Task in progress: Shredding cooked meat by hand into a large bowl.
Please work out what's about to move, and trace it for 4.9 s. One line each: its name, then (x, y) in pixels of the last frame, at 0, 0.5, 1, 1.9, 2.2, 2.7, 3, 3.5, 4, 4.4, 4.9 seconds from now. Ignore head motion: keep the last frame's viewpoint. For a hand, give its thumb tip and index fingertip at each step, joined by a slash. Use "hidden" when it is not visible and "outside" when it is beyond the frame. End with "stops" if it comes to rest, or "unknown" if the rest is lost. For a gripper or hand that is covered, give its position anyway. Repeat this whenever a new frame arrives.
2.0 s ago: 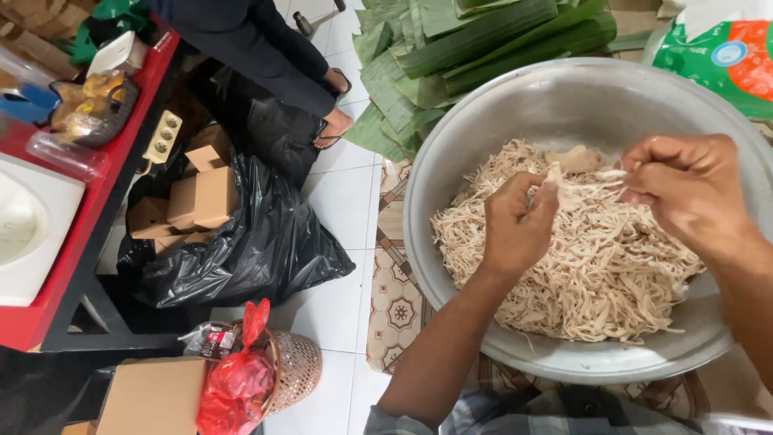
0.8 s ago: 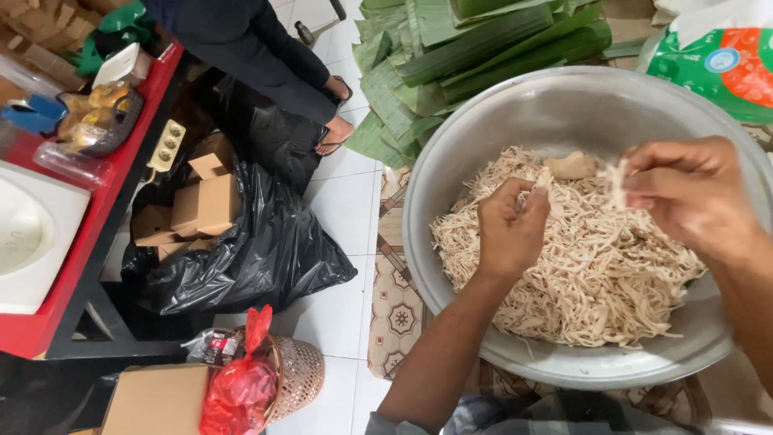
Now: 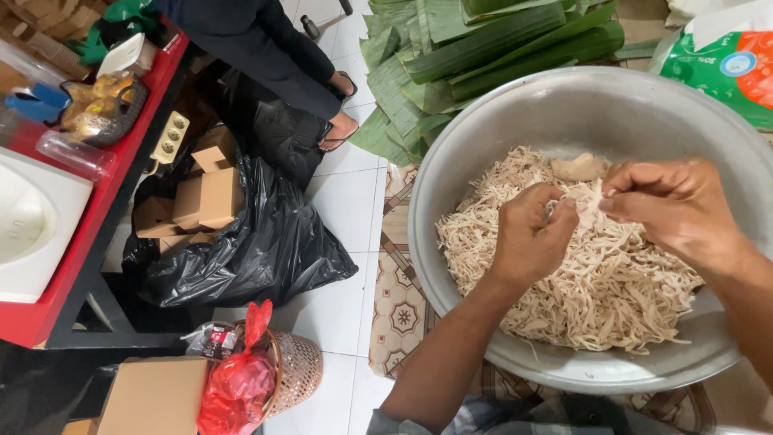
piece of cooked chicken: (572, 201) (582, 192) (574, 192) (581, 177) (548, 176) (575, 190) (562, 189) (562, 195) (568, 192) (575, 199) (584, 198)
left hand: (568, 205)/(570, 210) (581, 207)/(581, 201) (570, 204)/(575, 207) (571, 201)/(576, 198) (545, 189)/(529, 169) (575, 210)/(581, 205) (565, 203)/(572, 206) (561, 209)/(562, 210) (561, 209)/(566, 209) (575, 213)/(581, 208) (581, 212)/(586, 205)
right hand: (611, 207)/(601, 193) (602, 207)/(591, 197) (597, 198)/(587, 201) (602, 182)/(601, 188) (632, 195)/(621, 190) (594, 214)/(590, 213) (614, 194)/(607, 206) (593, 212)/(588, 213) (585, 219)/(583, 226) (598, 222)/(588, 215) (614, 202)/(600, 201)

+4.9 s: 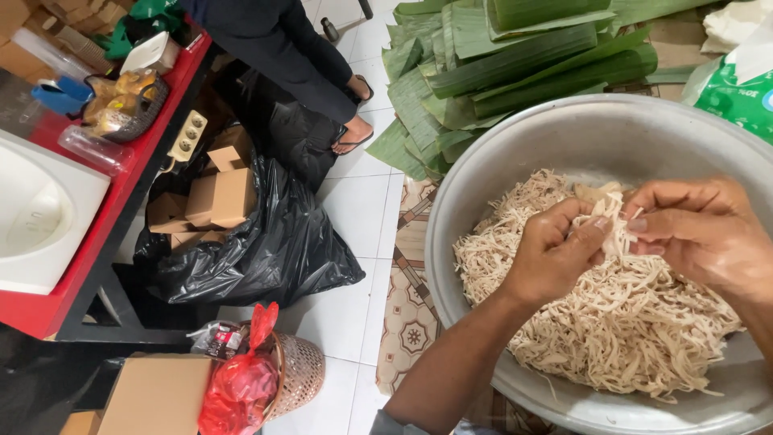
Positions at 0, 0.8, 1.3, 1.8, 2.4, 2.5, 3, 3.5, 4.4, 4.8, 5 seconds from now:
piece of cooked chicken: (609, 217) (591, 207) (596, 215) (600, 210) (603, 211) (596, 213) (601, 216) (597, 213) (569, 179) (510, 175) (509, 180)
left hand: (605, 232)/(611, 225) (593, 222)/(598, 221) (586, 223)/(594, 217) (593, 226)/(599, 218) (593, 229)/(598, 220) (588, 225)/(584, 223) (590, 230)/(589, 231) (582, 224)/(587, 226) (574, 175)/(578, 147) (508, 164)/(500, 149) (505, 168)/(506, 150)
right hand: (641, 223)/(627, 221) (699, 198)/(689, 211) (650, 230)/(634, 216) (617, 230)/(629, 246) (626, 226)/(616, 229) (653, 208)/(638, 197) (625, 229)/(617, 236) (639, 225)/(619, 211) (604, 192)/(599, 200) (586, 225)/(583, 230) (611, 204)/(595, 203)

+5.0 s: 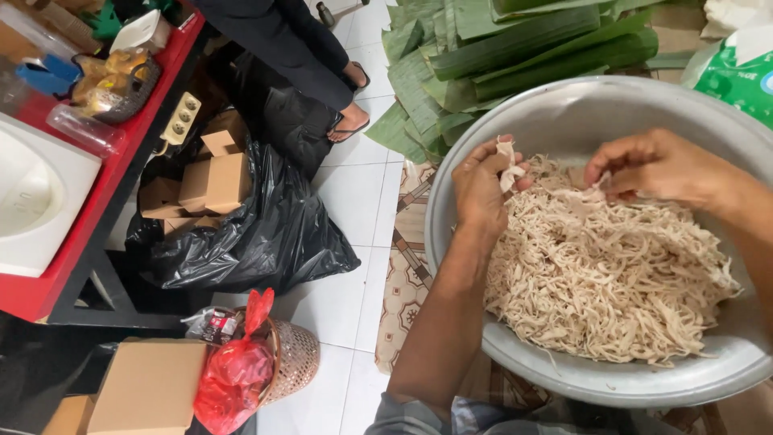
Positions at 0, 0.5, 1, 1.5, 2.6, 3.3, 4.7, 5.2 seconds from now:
piece of cooked chicken: (508, 167) (530, 176) (524, 167) (562, 173) (560, 154) (557, 166) (565, 174) (568, 197)
left hand: (505, 155)/(506, 138) (532, 164)/(536, 154) (522, 158)/(522, 143) (563, 184)/(560, 155) (551, 164)/(560, 159) (562, 164)/(580, 156) (579, 186)/(580, 180) (579, 209)/(579, 197)
right hand: (608, 191)/(592, 190) (603, 186)/(595, 192) (614, 185)/(584, 149) (582, 182)/(580, 187) (607, 166)/(595, 144) (614, 172)/(600, 158) (593, 184)/(588, 187) (625, 197)/(623, 202)

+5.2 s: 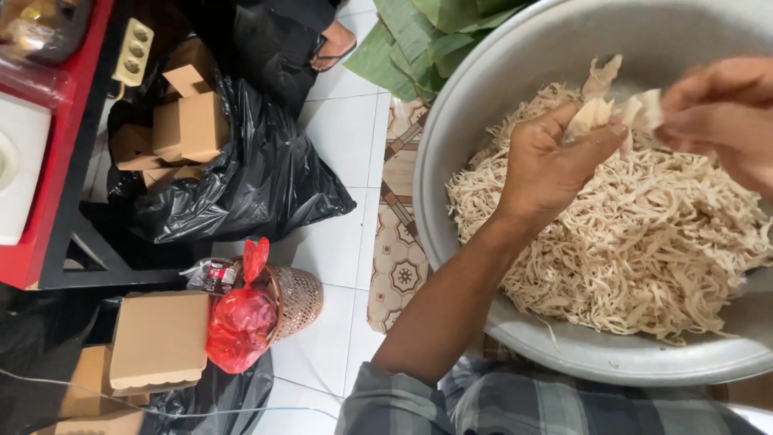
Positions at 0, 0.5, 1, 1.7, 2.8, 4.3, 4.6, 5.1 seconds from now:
piece of cooked chicken: (600, 118) (593, 141) (593, 130) (570, 126) (619, 115) (595, 99) (623, 97) (604, 98)
left hand: (615, 137)/(617, 119) (606, 160)/(606, 136) (605, 146)/(603, 130) (591, 141)/(588, 140) (613, 129)/(615, 106) (586, 110)/(593, 104) (617, 125)/(617, 113) (599, 112)/(600, 106)
right hand: (677, 114)/(674, 121) (656, 132)/(654, 148) (640, 135)/(634, 141) (706, 137)/(692, 137) (629, 137)/(615, 115) (646, 133)/(633, 102) (636, 128)/(629, 130) (717, 105)/(703, 87)

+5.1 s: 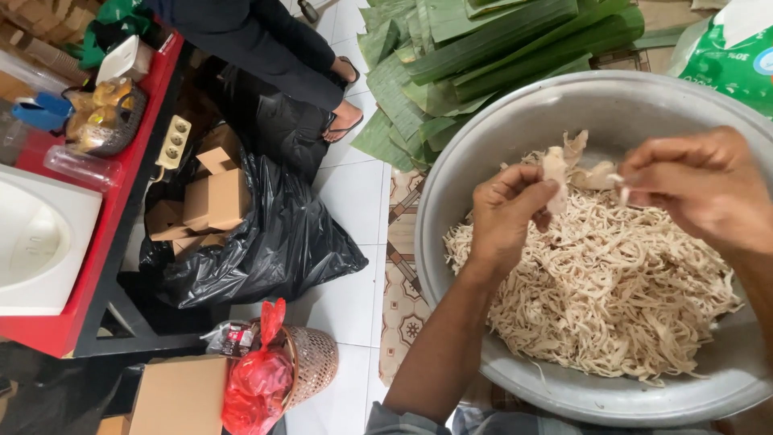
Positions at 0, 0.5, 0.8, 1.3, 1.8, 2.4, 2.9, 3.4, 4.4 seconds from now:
piece of cooked chicken: (554, 176) (573, 180) (560, 169) (568, 181) (586, 186) (594, 192) (563, 186) (585, 189) (534, 175)
left hand: (553, 187)/(552, 183) (561, 193)/(562, 187) (556, 190)/(559, 178) (569, 198)/(566, 208) (589, 208)/(587, 178) (584, 205)/(587, 188) (559, 195)/(557, 196) (577, 208)/(579, 209) (531, 183)/(532, 182)
right hand: (643, 181)/(628, 168) (615, 195)/(603, 183) (623, 191)/(615, 177) (633, 200)/(621, 190) (602, 203)/(590, 204) (609, 196)/(594, 198) (660, 179)/(649, 181) (606, 203)/(591, 199) (677, 175)/(653, 178)

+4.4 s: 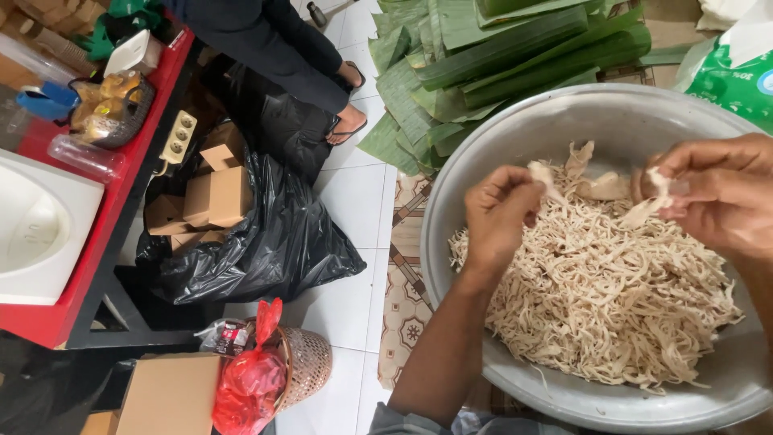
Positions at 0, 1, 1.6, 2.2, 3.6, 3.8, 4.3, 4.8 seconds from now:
piece of cooked chicken: (542, 179) (530, 182) (593, 197) (590, 200) (594, 196) (584, 199) (596, 205) (591, 201)
left hand: (538, 187)/(540, 186) (530, 188)/(520, 164) (587, 209)/(587, 210) (575, 206)/(573, 209) (579, 207)/(582, 215) (576, 203)/(576, 213) (572, 206)/(573, 214) (581, 206)/(582, 211)
right hand: (681, 183)/(659, 185) (648, 200)/(633, 179) (609, 208)/(594, 195) (615, 206)/(601, 191) (629, 201)/(625, 205) (651, 187)/(642, 196) (633, 208)/(623, 210) (600, 204)/(594, 207)

